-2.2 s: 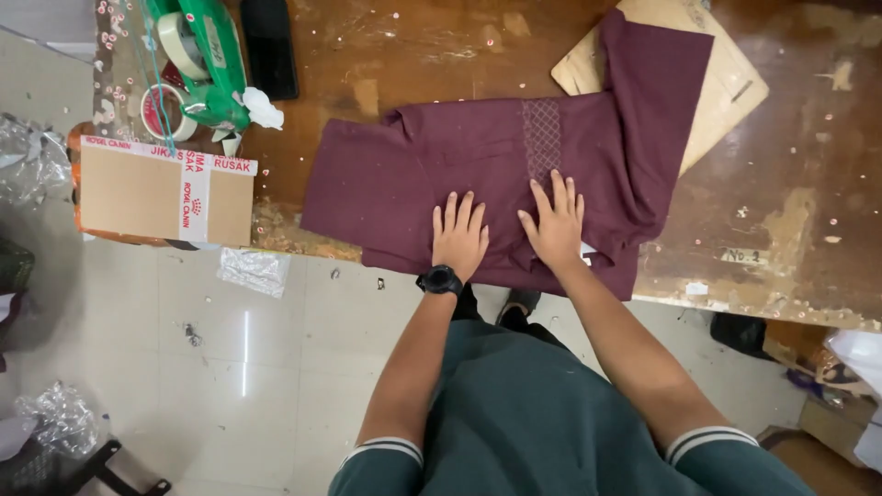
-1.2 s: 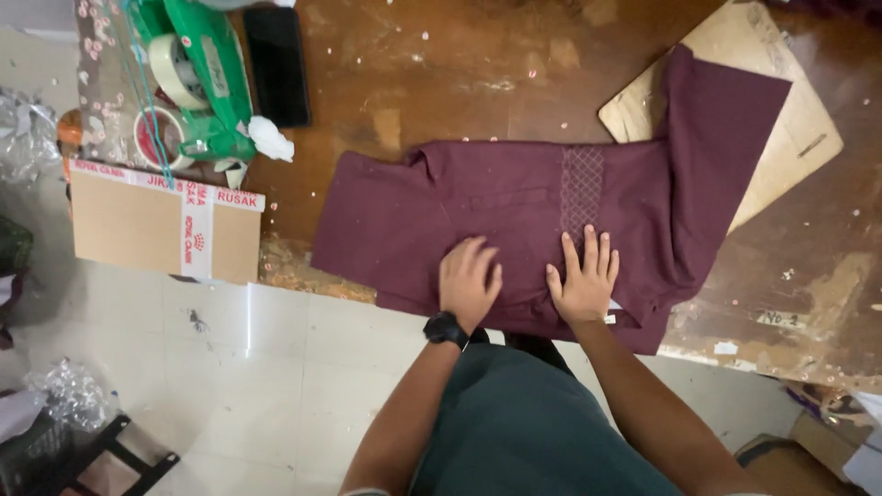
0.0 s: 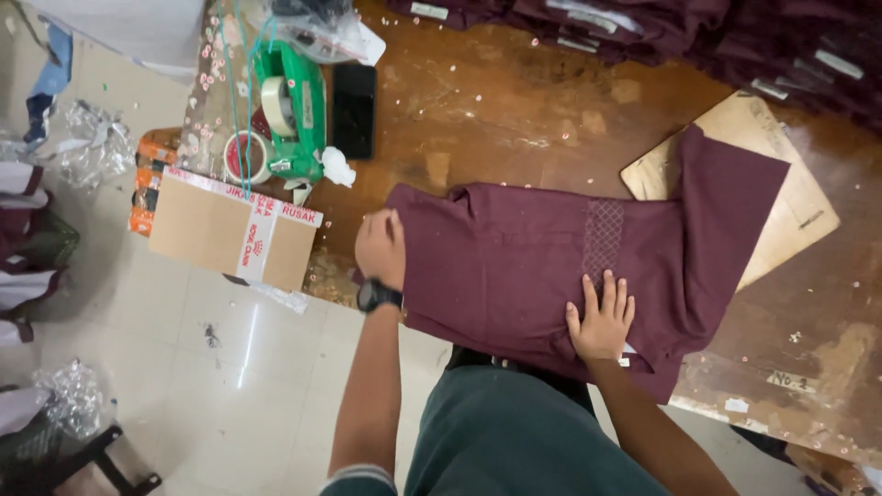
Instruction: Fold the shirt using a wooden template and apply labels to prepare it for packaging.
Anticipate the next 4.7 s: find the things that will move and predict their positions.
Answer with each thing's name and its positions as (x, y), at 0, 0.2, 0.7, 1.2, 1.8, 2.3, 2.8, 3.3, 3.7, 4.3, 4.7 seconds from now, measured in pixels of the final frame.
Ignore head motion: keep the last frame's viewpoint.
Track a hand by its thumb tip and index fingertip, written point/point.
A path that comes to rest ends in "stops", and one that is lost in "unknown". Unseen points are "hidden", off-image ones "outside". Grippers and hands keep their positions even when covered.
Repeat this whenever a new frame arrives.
maroon shirt with patterned stripe: (565, 265) (565, 265) (560, 266) (576, 279) (596, 284) (603, 283) (605, 284) (607, 284) (613, 285) (633, 283) (632, 285)
left hand: (393, 215)/(394, 220) (453, 277)/(440, 287) (504, 269)/(503, 257) (615, 387)/(620, 366) (676, 373)/(683, 355) (673, 353)/(684, 346) (682, 358)/(688, 354) (681, 368)/(674, 378) (706, 375)/(685, 384) (709, 395)/(716, 392) (712, 393)/(710, 392)
right hand: (568, 304)/(586, 278) (569, 305)/(586, 278) (570, 310)/(587, 283) (684, 330)/(673, 323) (793, 320)/(757, 294) (740, 336)/(737, 320) (701, 356)/(704, 355) (702, 390)/(701, 395) (712, 402)/(709, 400) (733, 421)/(733, 419) (723, 415)/(718, 412)

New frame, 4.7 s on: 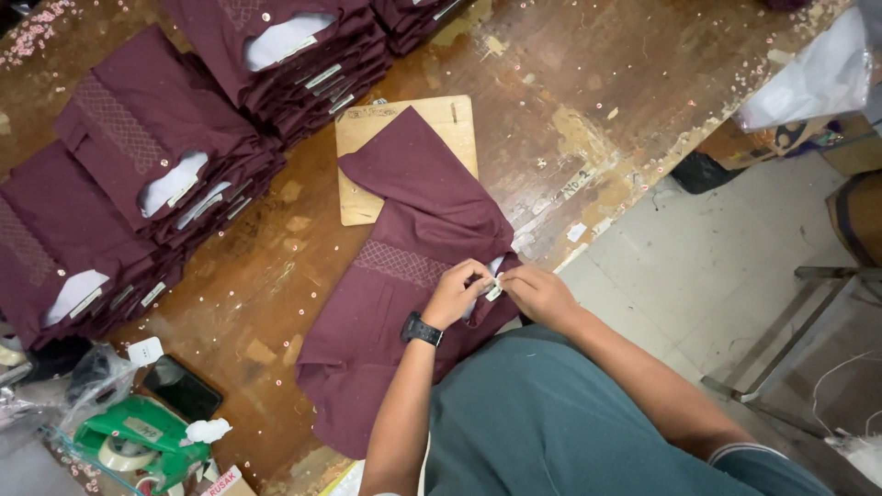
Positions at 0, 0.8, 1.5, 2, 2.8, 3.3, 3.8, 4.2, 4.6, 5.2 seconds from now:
small white label scrap: (496, 280) (491, 284) (483, 288) (477, 283) (490, 287) (505, 285) (494, 281) (504, 267) hidden hidden
left hand: (491, 279)/(491, 279) (482, 284)/(482, 283) (477, 285)/(480, 283) (479, 278)/(465, 286) (488, 278)/(488, 291) (500, 282)/(506, 293) (488, 283)/(491, 296) (449, 248)/(455, 259) (451, 258)/(441, 257) (457, 260)/(453, 259)
right hand: (506, 284)/(504, 285) (500, 290)/(503, 295) (485, 291)/(487, 293) (486, 291)/(489, 288) (492, 293)/(502, 299) (509, 294)/(512, 300) (501, 286)/(504, 297) (514, 273)/(513, 283) (612, 254)/(611, 254) (545, 230)/(555, 214)

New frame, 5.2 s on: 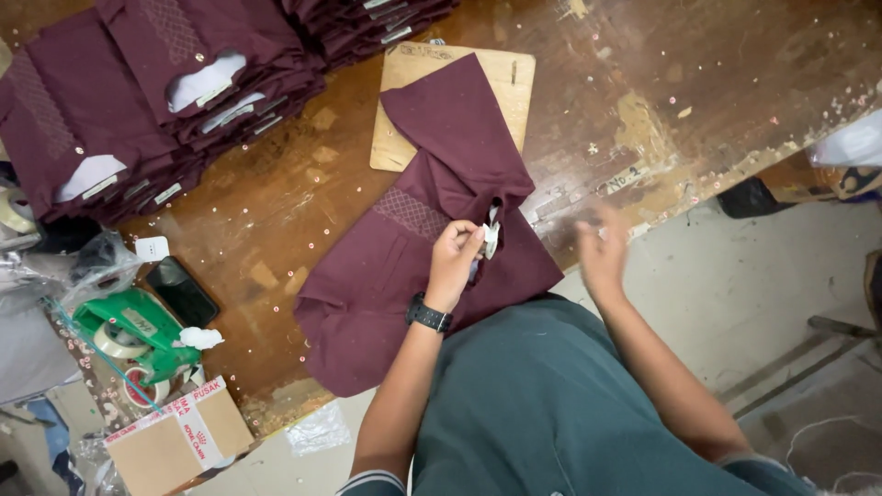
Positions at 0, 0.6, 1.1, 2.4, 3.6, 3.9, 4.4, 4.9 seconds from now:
maroon shirt with patterned stripe: (427, 231) (420, 233) (421, 232) (423, 230) (421, 241) (418, 244) (409, 248) (403, 260)
small white label scrap: (491, 233) (487, 233) (490, 238) (582, 186) hidden hidden hidden hidden
left hand: (482, 230)/(477, 228) (484, 243)/(480, 228) (488, 241)/(486, 224) (469, 240)/(454, 216) (456, 289)/(437, 271) (451, 290)/(437, 276) (449, 293)/(437, 279) (416, 296)/(416, 281)
right hand: (581, 220)/(595, 205) (494, 242)/(492, 234) (495, 250)/(499, 246) (595, 178)/(605, 170) (662, 225)/(639, 217) (680, 224)/(658, 232) (698, 206)/(689, 214) (588, 203)/(597, 189)

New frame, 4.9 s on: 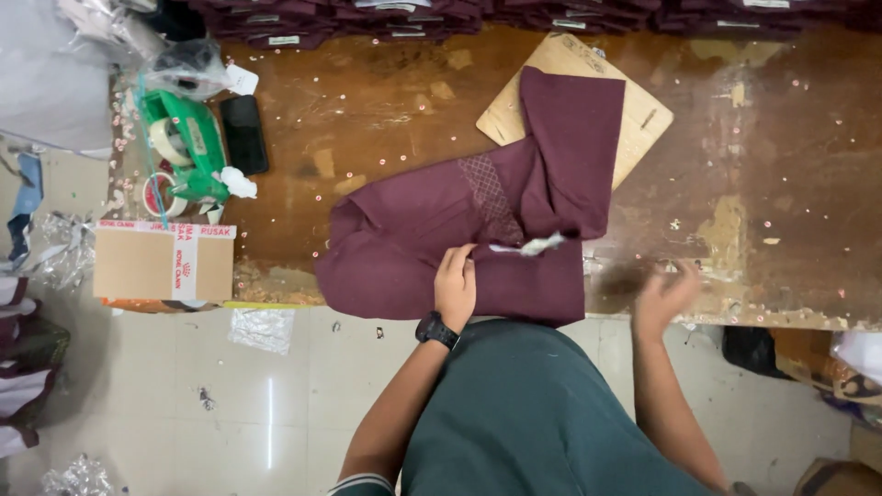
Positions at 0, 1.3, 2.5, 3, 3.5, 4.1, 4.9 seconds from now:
maroon shirt with patterned stripe: (475, 220) (472, 232) (582, 271) (778, 338) (612, 160) (518, 182) (521, 185)
left hand: (467, 258)/(475, 245) (376, 218)/(384, 202) (421, 220)/(433, 212) (672, 378)/(688, 366) (435, 293)/(430, 281) (372, 256)/(364, 238) (434, 202)/(422, 188)
right hand: (659, 268)/(676, 260) (501, 259)/(498, 241) (848, 258)/(841, 251) unknown

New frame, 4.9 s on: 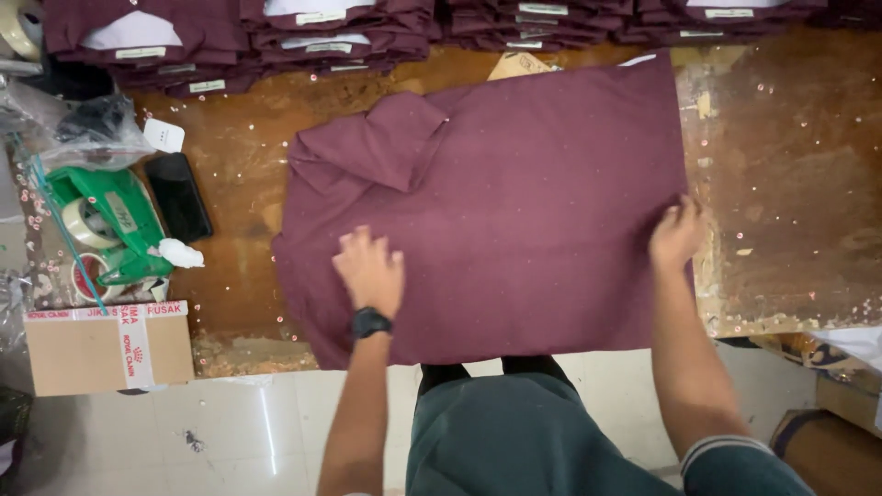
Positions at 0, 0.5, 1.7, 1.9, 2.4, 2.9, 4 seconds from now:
maroon shirt with patterned stripe: (489, 220) (484, 230) (484, 230) (484, 230) (484, 230) (484, 230) (497, 270)
wooden folding template board: (521, 66) (521, 66) (844, 160) (708, 152) (361, 277) (341, 263) (278, 271)
left hand: (398, 250)/(384, 236) (506, 226)/(504, 204) (445, 258)/(446, 244) (357, 330)/(342, 321) (273, 353)/(258, 335) (260, 328)/(249, 308) (323, 403)/(301, 380)
right hand: (675, 206)/(684, 195) (619, 177)/(622, 181) (870, 221)/(860, 216) (713, 226)/(707, 213) (431, 248)/(433, 240) (469, 318)/(474, 300) (687, 357)/(687, 342)

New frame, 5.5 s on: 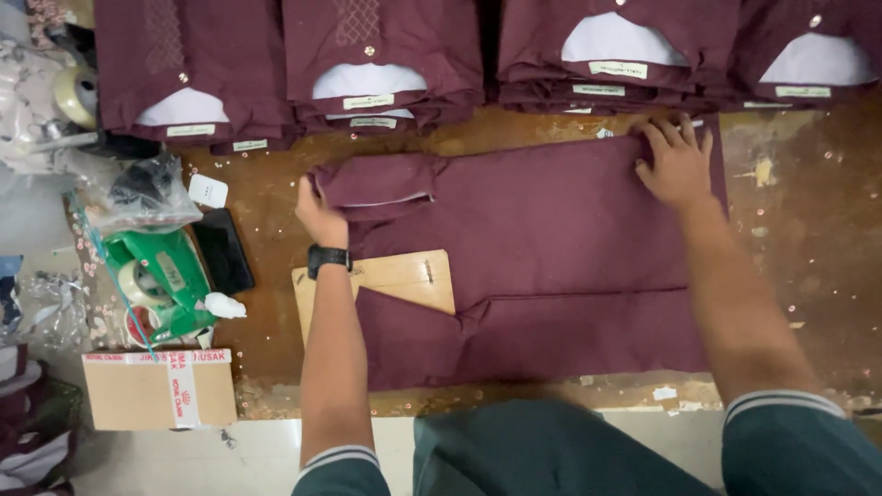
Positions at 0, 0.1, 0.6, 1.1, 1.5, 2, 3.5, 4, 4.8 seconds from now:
maroon shirt with patterned stripe: (531, 255) (525, 259) (531, 314) (523, 329) (534, 329) (534, 329) (467, 330) (458, 343) (465, 328)
left hand: (319, 178)/(326, 181) (320, 184)/(321, 191) (360, 364)/(354, 354) (355, 351)/(356, 336) (454, 367)/(446, 338) (587, 360)/(568, 338) (530, 406)/(522, 393) (436, 374)/(426, 360) (409, 354)/(408, 342)
right hand: (640, 165)/(643, 127) (642, 166)/(644, 139) (701, 346)/(697, 325) (444, 319)/(438, 296) (470, 335)/(470, 305) (786, 265)/(809, 255) (627, 325)/(600, 316) (503, 336)/(494, 327) (458, 326)/(459, 324)

